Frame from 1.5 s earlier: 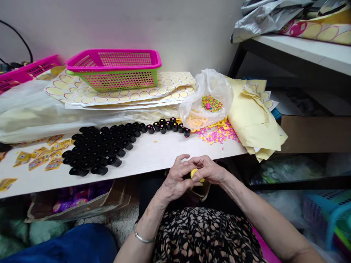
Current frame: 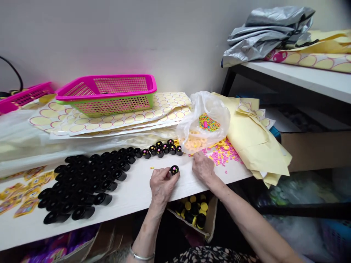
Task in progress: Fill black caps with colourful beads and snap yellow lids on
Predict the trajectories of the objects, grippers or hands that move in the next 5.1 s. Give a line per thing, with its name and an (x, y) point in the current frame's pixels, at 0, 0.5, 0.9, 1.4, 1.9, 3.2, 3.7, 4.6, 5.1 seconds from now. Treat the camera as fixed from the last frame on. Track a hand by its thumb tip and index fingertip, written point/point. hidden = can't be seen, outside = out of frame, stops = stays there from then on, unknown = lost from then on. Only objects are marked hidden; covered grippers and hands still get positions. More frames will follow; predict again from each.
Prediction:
black cap: (174, 170) (175, 172) (174, 173) (174, 173) (174, 175) (174, 175) (170, 179) (176, 176) (178, 178)
black cap: (179, 150) (179, 150) (179, 150) (179, 150) (175, 160) (141, 187) stops
yellow lid: hidden hidden (186, 170) (189, 167) hidden (187, 167) (172, 172) (175, 173) (176, 176)
left hand: (177, 173)/(175, 175) (180, 176)/(176, 173) (176, 176)/(175, 173) (175, 180)/(175, 175) (145, 183)/(143, 173) (145, 193)/(137, 185) (163, 175)/(165, 175) (174, 166)/(170, 168) (174, 167)/(173, 174)
right hand: (196, 160)/(193, 160) (193, 152)/(194, 151) (185, 172)/(188, 169) (188, 171)/(190, 167) (177, 163)/(171, 161) (187, 170)/(188, 167) (173, 175)/(172, 173) (173, 165)/(175, 171) (173, 168)/(175, 172)

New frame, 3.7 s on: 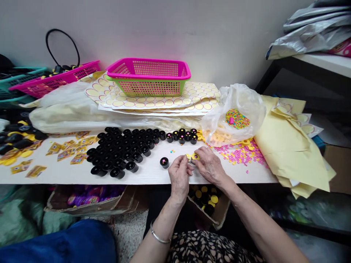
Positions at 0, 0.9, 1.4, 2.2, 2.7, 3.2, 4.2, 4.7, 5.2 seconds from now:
black cap: (191, 162) (196, 162) (197, 164) (211, 181) hidden hidden hidden hidden hidden
yellow lid: (193, 156) (196, 158) (197, 161) (213, 180) (232, 218) (238, 236) (232, 238) hidden hidden
left hand: (187, 156)/(187, 158) (197, 151)/(192, 153) (197, 152)/(194, 158) (222, 188)/(216, 173) (242, 239)/(241, 213) outside/(244, 231) (240, 260)/(244, 238) unknown
right hand: (195, 160)/(193, 158) (195, 151)/(196, 157) (195, 154)/(196, 157) (224, 178)/(221, 173) (238, 220)/(220, 207) outside/(219, 226) (230, 250)/(216, 224) (215, 204)/(208, 192) (189, 169)/(184, 169)

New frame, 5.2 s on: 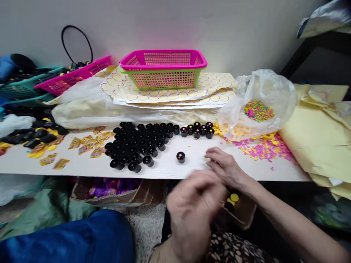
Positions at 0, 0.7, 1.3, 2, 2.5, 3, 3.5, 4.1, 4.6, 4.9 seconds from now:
left hand: (188, 194)/(185, 184) (185, 161)/(181, 156) (183, 161)/(179, 157) (182, 162)/(179, 157) (182, 161)/(178, 157) (182, 161)/(179, 157) (182, 161)/(178, 156) (182, 161)/(178, 156) (178, 161)/(179, 157) (178, 161)/(178, 157)
right hand: (209, 162)/(203, 162) (197, 142)/(195, 143) (189, 146)/(186, 148) (181, 144)/(179, 145) (189, 139)/(187, 140) (178, 147)/(178, 152) (179, 140)/(176, 140) (179, 137)/(178, 139) (177, 153)/(176, 157) (176, 154)/(175, 155)

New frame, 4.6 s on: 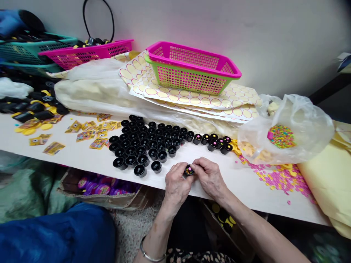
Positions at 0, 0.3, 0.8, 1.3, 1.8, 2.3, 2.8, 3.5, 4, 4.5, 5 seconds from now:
black cap: hidden (206, 138) (206, 138) (206, 138) (206, 138) (206, 137) (209, 143) stops
right hand: (193, 165)/(192, 170) (193, 167)/(191, 167) (186, 148)/(182, 150) (196, 162)/(195, 166) (202, 163)/(202, 166) (211, 144)/(208, 136) (211, 146)/(205, 137) (205, 137)/(203, 139) (206, 134)/(202, 135) (203, 137)/(201, 138) (207, 155)/(206, 159)

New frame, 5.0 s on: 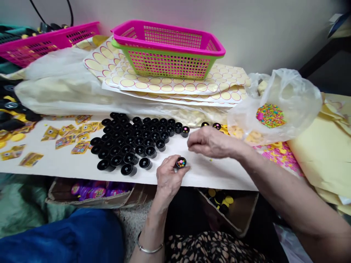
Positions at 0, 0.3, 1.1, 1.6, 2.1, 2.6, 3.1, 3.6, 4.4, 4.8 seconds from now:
black cap: (181, 163) (181, 163) (184, 163) (182, 163) (187, 161) (214, 162) (226, 164) (229, 166) (231, 168) (238, 170)
yellow lid: hidden hidden hidden hidden hidden hidden hidden (297, 137) (228, 166) (235, 167)
left hand: (188, 166)/(183, 158) (186, 167)/(184, 158) (190, 169)/(184, 158) (185, 168)/(185, 161) (194, 166)/(186, 157) (219, 169)/(214, 159) (235, 173)/(225, 160) (235, 174)/(229, 165) (229, 173)/(230, 172) (238, 166)/(237, 167)
right hand: (194, 146)/(195, 150) (189, 161)/(188, 164) (214, 159)/(209, 162) (188, 164)/(185, 168) (233, 147)/(229, 147) (237, 153)/(233, 153) (282, 140)/(280, 137) (292, 139)/(296, 141) (234, 170)/(229, 167) (235, 171)/(231, 166)

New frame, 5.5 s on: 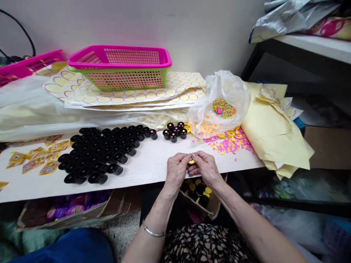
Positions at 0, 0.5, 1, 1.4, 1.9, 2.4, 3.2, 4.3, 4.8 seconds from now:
yellow lid: (191, 161) (190, 159) (190, 161) (191, 159) (189, 159) (189, 159) (215, 196) (212, 200) (209, 197)
left hand: (192, 153)/(193, 157) (192, 152)/(190, 159) (191, 151)/(190, 157) (195, 158)/(184, 148) (190, 151)/(192, 158) (189, 152)/(190, 157) (221, 210)/(221, 190) (220, 219)/(220, 205) (216, 212)/(218, 203)
right hand: (190, 152)/(191, 156) (190, 150)/(191, 156) (191, 151)/(192, 157) (193, 156)/(194, 157) (190, 151)/(193, 154) (188, 152)/(190, 154) (218, 196)/(208, 190) (219, 225)/(199, 198) (208, 209)/(198, 197)

